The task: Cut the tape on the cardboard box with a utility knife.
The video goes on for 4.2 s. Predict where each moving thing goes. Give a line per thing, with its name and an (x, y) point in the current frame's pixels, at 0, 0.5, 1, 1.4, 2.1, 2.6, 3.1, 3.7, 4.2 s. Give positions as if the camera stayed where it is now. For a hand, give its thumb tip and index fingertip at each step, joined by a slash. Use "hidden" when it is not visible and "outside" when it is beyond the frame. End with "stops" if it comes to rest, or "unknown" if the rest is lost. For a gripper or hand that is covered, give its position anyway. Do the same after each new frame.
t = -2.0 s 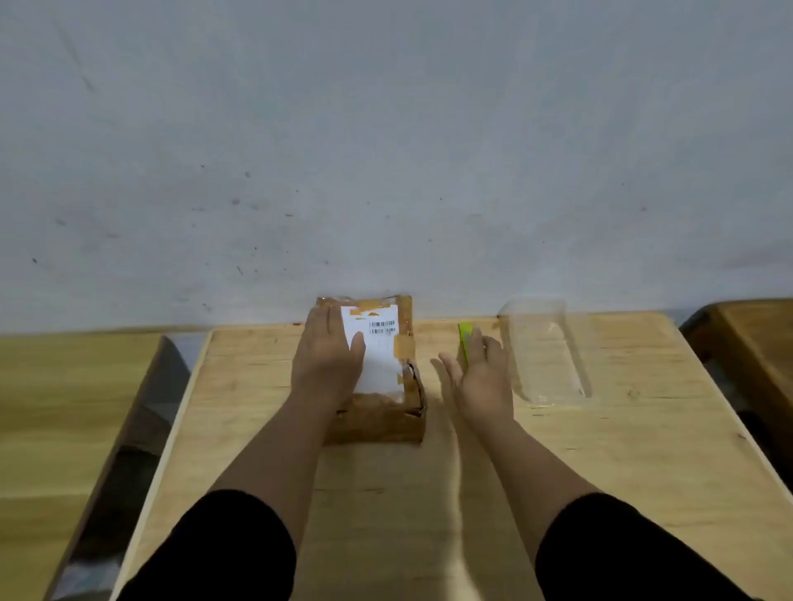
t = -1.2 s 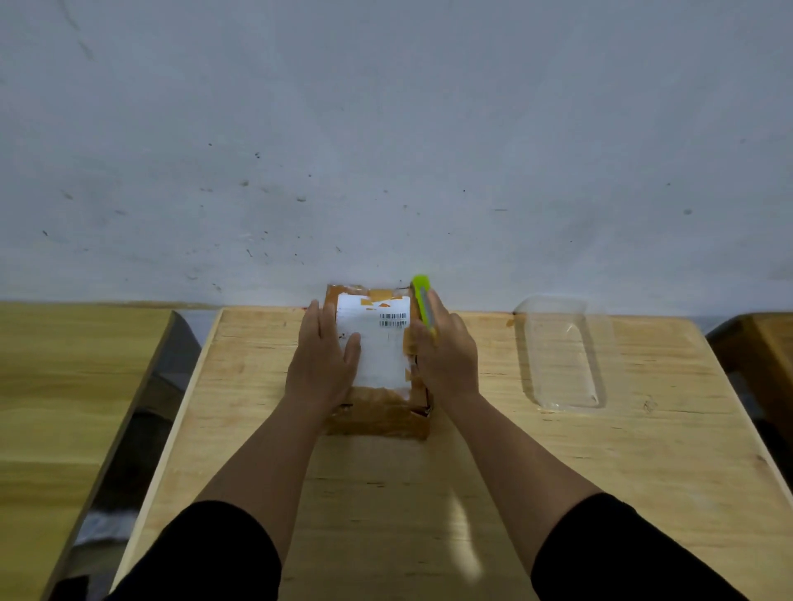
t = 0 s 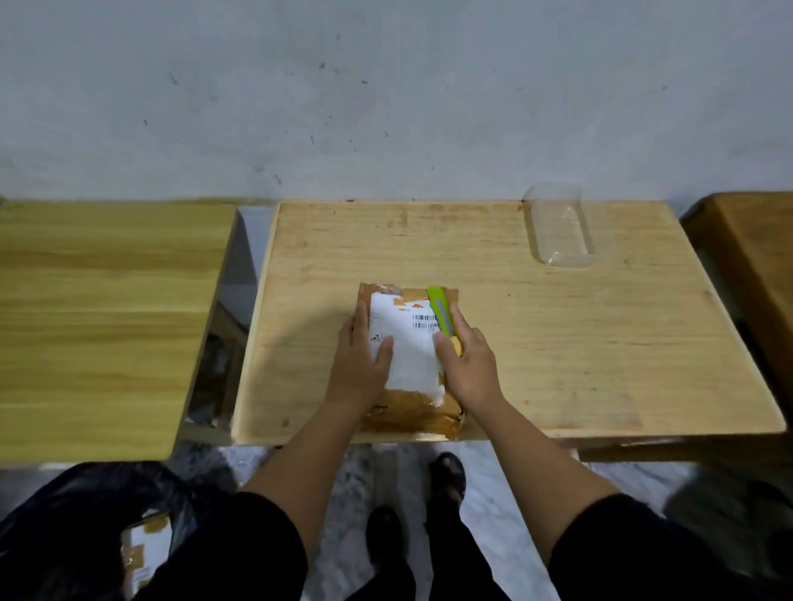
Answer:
cardboard box with white label: (408, 359) (408, 358) (410, 359) (414, 355) (420, 349) (416, 357) (408, 357) stops
green utility knife: (442, 316) (460, 336) (466, 299) (445, 273) (452, 272) (475, 266) (482, 351) (463, 358) (474, 367)
left hand: (387, 333)/(359, 292) (385, 336)/(355, 298) (385, 331)/(357, 294) (391, 315)/(361, 281) (393, 311)/(360, 279) (392, 311)/(358, 279) (387, 339)/(358, 302) (384, 346)/(355, 308) (380, 345)/(356, 307)
right hand: (441, 329)/(453, 297) (466, 358)/(464, 317) (471, 306)/(466, 285) (458, 272)/(436, 262) (462, 266)/(438, 266) (490, 268)/(470, 256) (493, 363)/(487, 338) (477, 370)/(476, 343) (495, 386)/(479, 354)

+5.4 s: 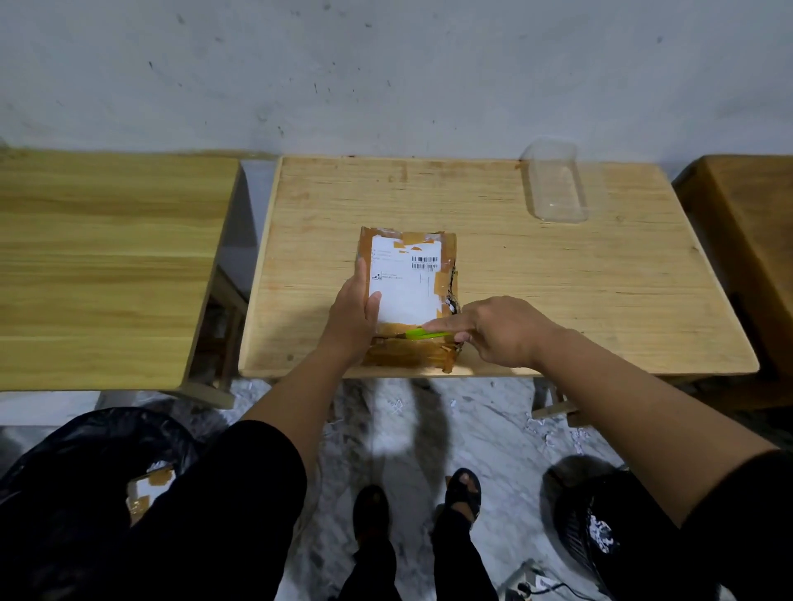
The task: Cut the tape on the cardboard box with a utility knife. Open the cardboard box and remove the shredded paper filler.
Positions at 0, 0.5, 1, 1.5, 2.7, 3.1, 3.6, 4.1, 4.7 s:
cardboard box with white label: (408, 295) (409, 299) (408, 298) (406, 297) (413, 293) (413, 292) (416, 291) (458, 267) (465, 238)
green utility knife: (429, 333) (467, 302) (464, 310) (465, 323) (478, 195) (481, 189) stops
left hand: (375, 290)/(358, 256) (376, 291)/(358, 257) (377, 290)/(359, 255) (376, 290)/(358, 255) (386, 270)/(364, 241) (393, 268)/(371, 233) (393, 327)/(375, 256) (441, 286)/(422, 247) (445, 292)/(416, 250)
right hand: (453, 325)/(421, 317) (487, 306)/(481, 292) (467, 324)/(469, 296) (467, 331)/(470, 301) (483, 199)/(491, 187) (458, 208)/(453, 206) (462, 246)/(459, 236) (493, 302)/(522, 282) (506, 210)/(523, 186)

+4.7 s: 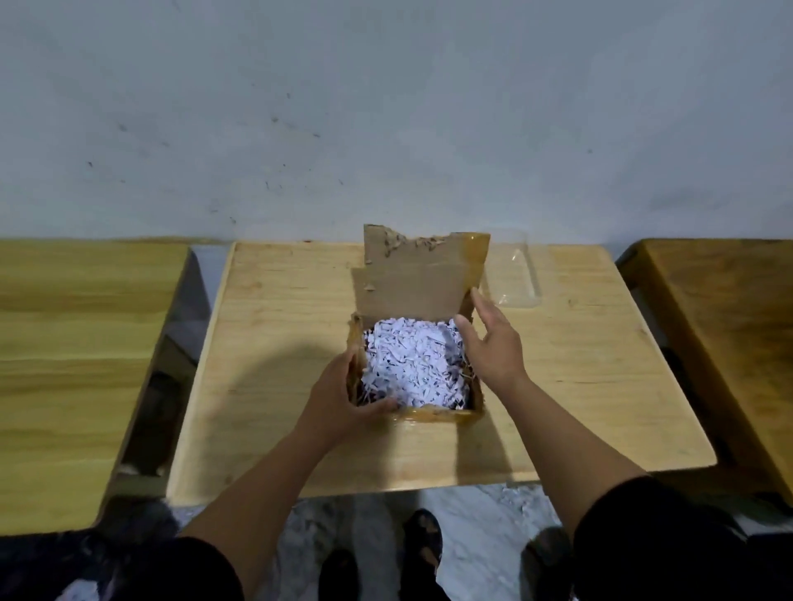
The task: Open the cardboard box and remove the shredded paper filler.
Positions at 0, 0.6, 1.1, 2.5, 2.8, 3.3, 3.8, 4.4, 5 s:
pile of white shredded paper: (416, 363) (419, 361) (408, 366) (436, 330) (471, 308) (560, 321) (527, 373) (536, 369) (555, 358)
left hand: (398, 401)/(368, 352) (407, 394)/(400, 318) (418, 368)/(400, 320) (433, 349)/(438, 277) (464, 335)/(471, 254) (578, 342)/(589, 275) (572, 371)/(539, 336) (577, 363)/(549, 319) (490, 342)/(458, 310)
right hand: (457, 314)/(473, 287) (430, 396)/(431, 320) (413, 378)/(410, 320) (451, 372)/(448, 285) (490, 351)/(486, 265) (595, 362)/(590, 282) (577, 391)/(568, 332) (605, 354)/(600, 316) (547, 334)/(541, 295)

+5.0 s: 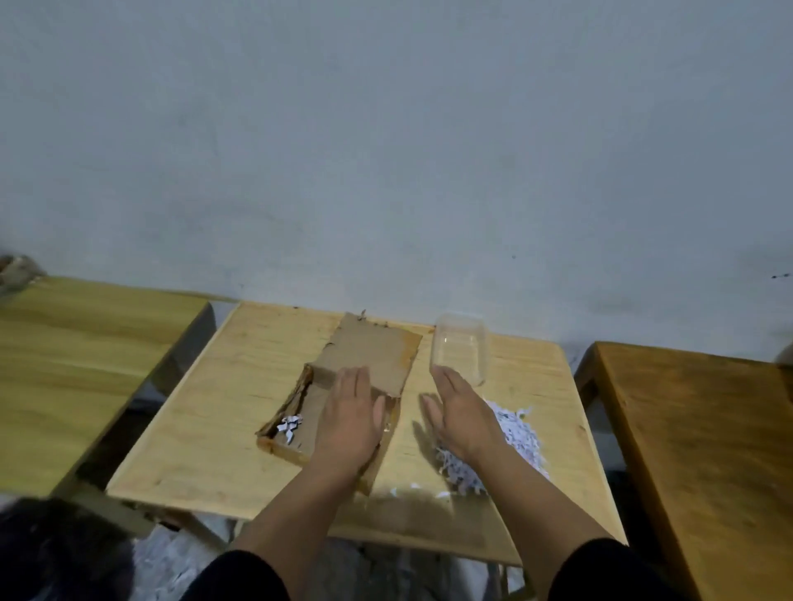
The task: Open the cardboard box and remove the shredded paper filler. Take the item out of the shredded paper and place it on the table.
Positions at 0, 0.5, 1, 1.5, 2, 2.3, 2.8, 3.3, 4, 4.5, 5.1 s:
pile of white shredded paper: (506, 444) (506, 444) (506, 444) (506, 444) (506, 444) (506, 444) (480, 453) (472, 455) (478, 462) (486, 442) (486, 442)
small clump of paper shreds: (289, 427) (289, 427) (287, 425) (315, 425) (356, 393) (434, 411) hidden hidden hidden hidden hidden
left hand: (380, 393)/(362, 364) (291, 433)/(258, 412) (292, 432)/(255, 410) (294, 431)/(255, 410) (290, 428)/(269, 406) (380, 404)/(375, 380) (485, 455)/(484, 421) (425, 428)/(437, 407) (440, 430)/(460, 402) (490, 435)/(492, 414) (470, 444)/(467, 410)
right hand: (425, 392)/(431, 360) (309, 423)/(315, 398) (286, 436)/(298, 419) (321, 419)/(314, 419) (364, 390)/(355, 394) (446, 409)/(435, 408) (485, 444)/(482, 416) (533, 419)/(521, 405) (530, 415)/(526, 418) (504, 429)/(496, 409) (495, 437)/(500, 417)

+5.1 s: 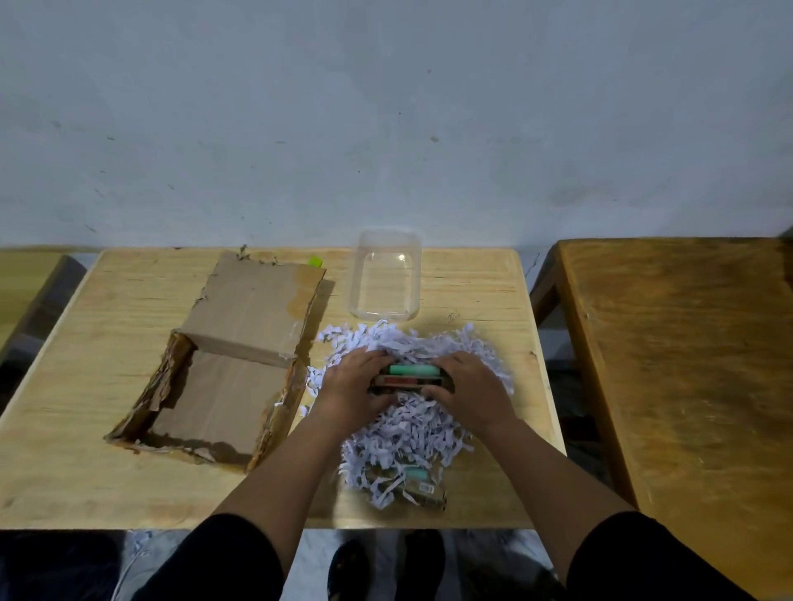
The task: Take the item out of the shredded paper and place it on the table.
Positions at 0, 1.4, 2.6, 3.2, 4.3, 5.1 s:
pile of white shredded paper: (406, 415) (406, 415) (406, 415) (406, 415) (406, 415) (408, 389)
small brown pack with teal and red parts: (410, 378) (464, 282) (459, 277) stops
small brown pack with teal part: (419, 485) (419, 485) (403, 495) (425, 475) (476, 308) (473, 310)
left hand: (396, 397)/(393, 355) (395, 396)/(391, 360) (386, 506)/(403, 462) (358, 476)/(370, 447) (399, 435)/(383, 388) (391, 437)/(369, 372)
right hand: (423, 387)/(432, 359) (482, 296)/(485, 298) (427, 450)/(438, 425) (451, 492)/(461, 475) (501, 326)/(502, 320) (471, 378)/(499, 344)

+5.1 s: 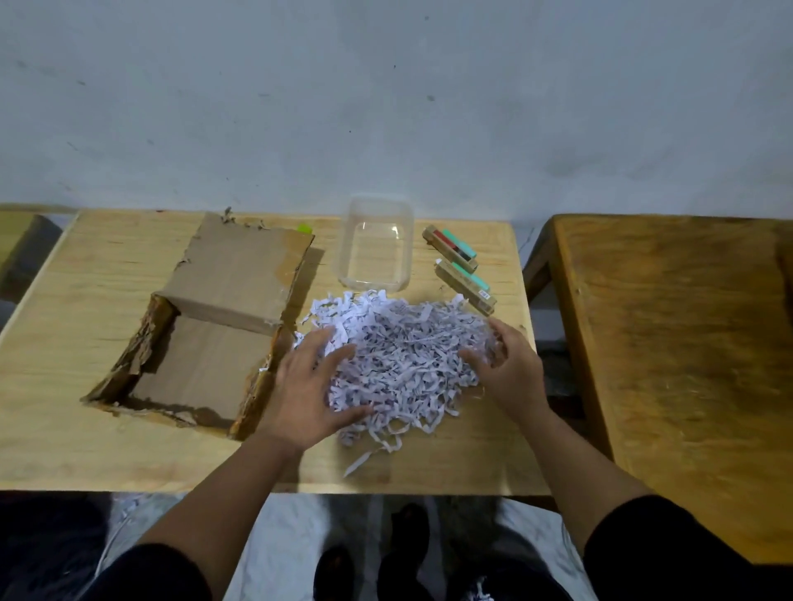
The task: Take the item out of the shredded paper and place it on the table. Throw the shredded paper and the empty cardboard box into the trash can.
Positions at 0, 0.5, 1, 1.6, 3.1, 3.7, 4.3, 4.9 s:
pile of white shredded paper: (394, 359) (387, 366) (390, 367) (495, 360) outside stops
left hand: (375, 405)/(355, 342) (394, 417)/(382, 326) (375, 374)/(384, 338) (446, 414)/(481, 360) outside (705, 564)/(690, 495) (337, 460)/(341, 445) (278, 504)/(275, 464)
right hand: (458, 349)/(487, 317) (397, 408)/(407, 317) (401, 375)/(406, 339) (491, 435)/(511, 362) outside outside (400, 451)/(426, 408) (297, 443)/(301, 399)

